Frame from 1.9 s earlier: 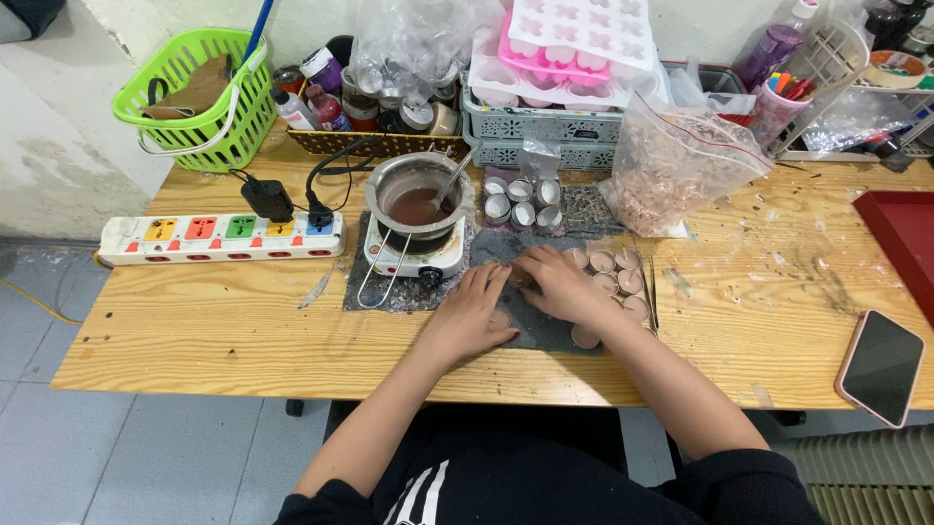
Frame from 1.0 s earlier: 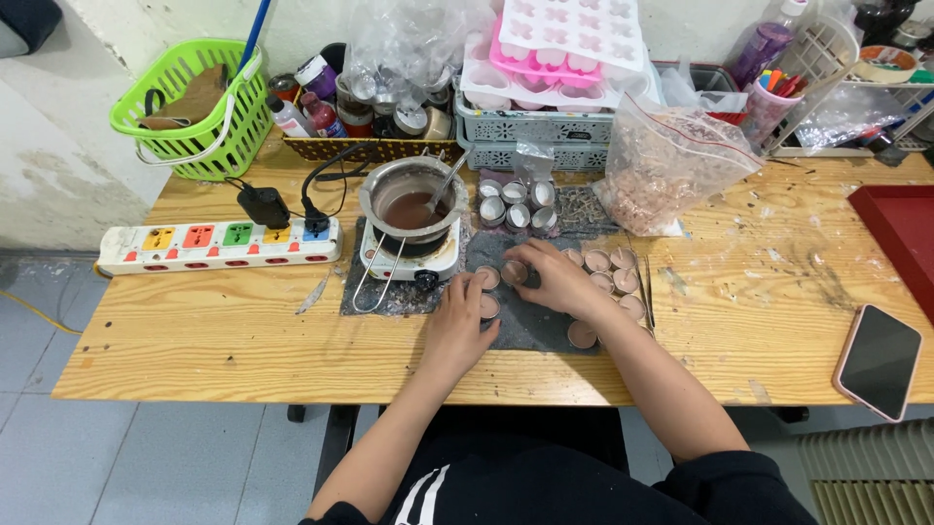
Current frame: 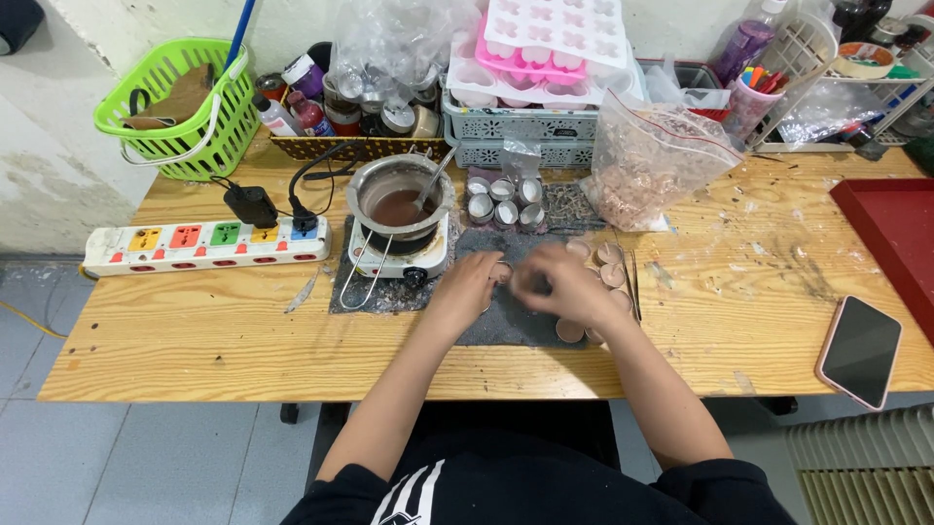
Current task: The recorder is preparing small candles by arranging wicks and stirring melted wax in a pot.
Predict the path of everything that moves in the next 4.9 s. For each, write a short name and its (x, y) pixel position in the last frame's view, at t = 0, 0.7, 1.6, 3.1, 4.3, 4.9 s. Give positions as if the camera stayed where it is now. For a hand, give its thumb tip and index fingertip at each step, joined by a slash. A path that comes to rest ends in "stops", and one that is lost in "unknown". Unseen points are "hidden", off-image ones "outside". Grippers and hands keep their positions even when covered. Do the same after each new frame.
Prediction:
pink tealight candle: (525, 280) (508, 295) hidden (505, 301) hidden hidden
pink tealight candle: hidden (559, 277) (538, 273) (524, 272) stops
pink tealight candle: (566, 302) (566, 302) (569, 301) (534, 296) (527, 299) (526, 299)
pink tealight candle: hidden hidden hidden (577, 250) (587, 240) (554, 274)
left hand: (491, 285)/(497, 254) (518, 317)/(510, 256) (527, 306)/(525, 261) (511, 275)/(521, 257) (529, 314)/(533, 260) (530, 316)/(532, 262)
right hand: (521, 298)/(520, 279) (552, 284)/(570, 267) (560, 292)/(566, 264) (540, 315)/(526, 280) (583, 247)/(587, 225) (556, 289)/(551, 255)

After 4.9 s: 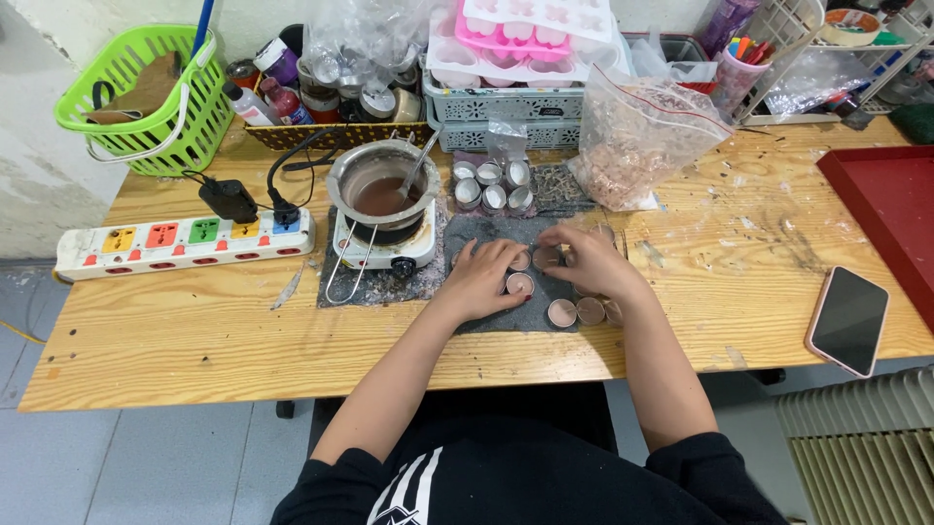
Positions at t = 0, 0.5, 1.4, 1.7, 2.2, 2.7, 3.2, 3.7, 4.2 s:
pink tealight candle: (577, 260) (578, 262) (554, 281) stops
pink tealight candle: (562, 312) (559, 313) (467, 320) (466, 319) (466, 319) hidden hidden hidden hidden
pink tealight candle: (590, 311) (590, 311) (589, 311) (585, 307) (495, 311) stops
pink tealight candle: (584, 284) (584, 284) (584, 284) (584, 284) (584, 284) (587, 280) (530, 314) stops
pink tealight candle: hidden (621, 313) (621, 313) (621, 313) (621, 313) (621, 313) (621, 313) (623, 304) (573, 302)
left hand: (523, 301)/(523, 247) (557, 334)/(558, 300) (467, 341)/(467, 310) (472, 336)/(460, 306) (470, 338)/(460, 291) (499, 325)/(501, 287) (510, 339)/(521, 286) (517, 324)/(523, 286) (520, 328)/(528, 270)
right hand: (548, 273)/(542, 239) (572, 274)/(583, 251) (594, 336)/(578, 294) (588, 330)/(579, 293) (505, 335)/(500, 305) (586, 299)/(605, 281) (540, 338)/(544, 305) (604, 312)/(625, 273) (568, 314)/(572, 292)

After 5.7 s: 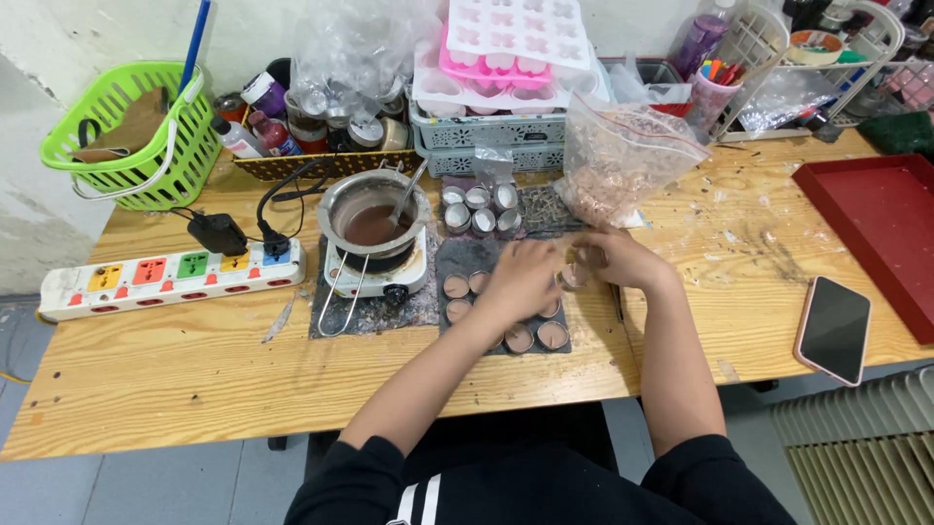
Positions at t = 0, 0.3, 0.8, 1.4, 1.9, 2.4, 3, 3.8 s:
pink tealight candle: (568, 276) (535, 268) (477, 255) hidden hidden hidden hidden (459, 256)
pink tealight candle: (591, 254) (598, 237) (504, 250) stops
left hand: (561, 293)/(557, 253) (579, 284)/(569, 263) (477, 261)/(468, 249) (489, 263)/(480, 252) (513, 267)/(508, 242) (521, 273)/(512, 242) (525, 272)/(517, 246) (363, 269)/(332, 269)
right hand: (594, 277)/(572, 243) (591, 254)/(591, 235) (505, 262)/(500, 239) (525, 261)/(518, 248) (527, 263)/(526, 255) (526, 257)/(527, 250) (528, 253)/(530, 241) (414, 171)/(417, 152)

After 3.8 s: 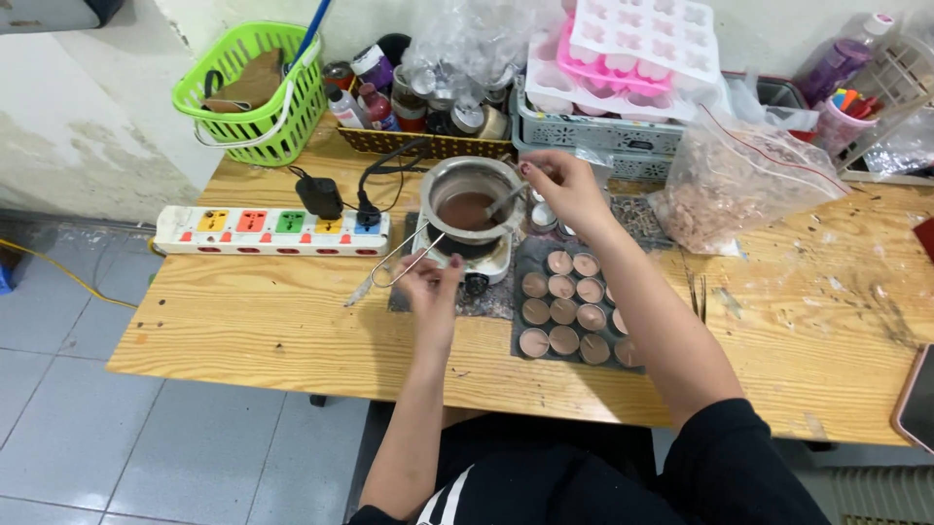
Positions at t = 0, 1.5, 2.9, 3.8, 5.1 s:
metal spoon: (514, 194) (479, 206) (488, 195) (489, 211) (494, 202)
left hand: (456, 263)/(425, 257) (361, 232)/(377, 235) (368, 232)/(382, 237) stops
right hand: (524, 175)/(528, 156) (492, 192)/(490, 188) (507, 179)/(511, 187) (502, 195)/(495, 200) (510, 186)/(512, 193)

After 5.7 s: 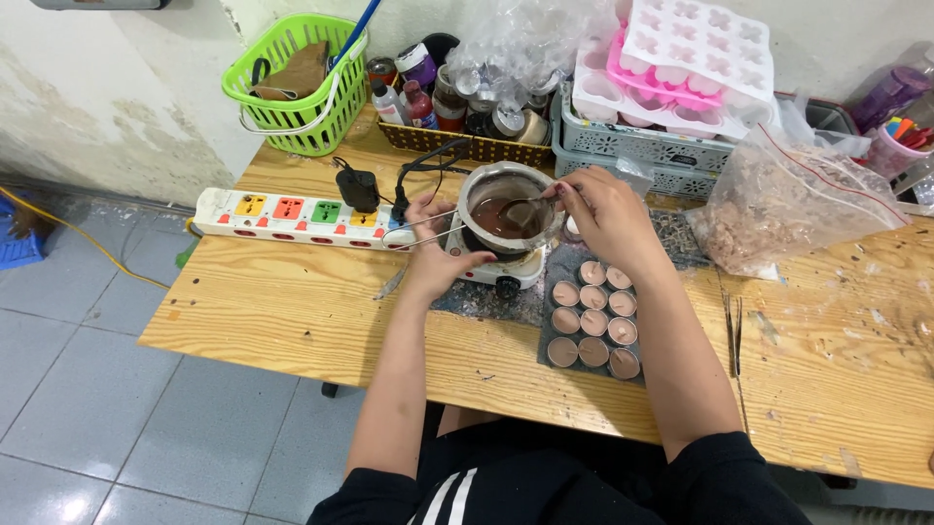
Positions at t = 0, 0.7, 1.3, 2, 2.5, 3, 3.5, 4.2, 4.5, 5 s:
metal spoon: (534, 201) (539, 199) (530, 197) (533, 193) (557, 178) (546, 206) (536, 198) (549, 205) (547, 208) (555, 199)
left hand: (491, 252)/(429, 191) (497, 258)/(445, 193) (434, 218)/(396, 187) (460, 244)/(439, 248) (463, 250)/(441, 245) (463, 240)/(441, 235) (479, 265)/(458, 260) (473, 256)/(453, 242) (474, 257)/(458, 241) (480, 261)/(455, 258)
right hand: (561, 189)/(553, 194) (562, 186)/(556, 189) (552, 189)/(548, 185) (543, 182)/(547, 179) (592, 163)/(578, 163) (575, 188)/(567, 186) (557, 178)/(557, 180) (553, 185)/(552, 187) (550, 185)/(547, 190) (553, 163)/(563, 169)

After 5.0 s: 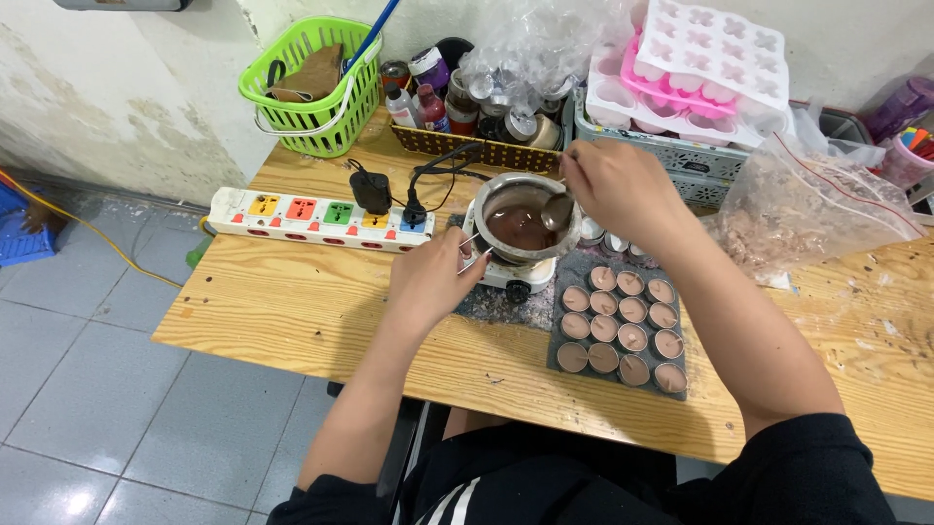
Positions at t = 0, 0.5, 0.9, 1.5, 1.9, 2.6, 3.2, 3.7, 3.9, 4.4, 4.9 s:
metal spoon: (562, 198) (546, 205) (532, 191) (508, 192) (531, 205) (508, 183) (544, 187) (504, 183) (507, 189) (515, 189) (529, 175)
left hand: (486, 259)/(461, 255) (487, 255)/(468, 245) (474, 250)/(461, 231) (464, 237)/(459, 221) (460, 234)/(463, 208) (461, 230)/(467, 205) (461, 228)/(463, 203) (465, 227)/(470, 204) (464, 228)/(467, 205) (464, 224)/(461, 202) (466, 218)/(466, 197)
right hand: (560, 162)/(571, 169) (535, 139)/(545, 148) (526, 132)/(538, 143) (511, 154)/(510, 161) (541, 152)/(557, 165) (509, 158)/(510, 153) (547, 148)/(562, 157) (519, 154)/(517, 147) (523, 169)/(516, 161) (543, 178)/(536, 170) (585, 179)/(544, 181)

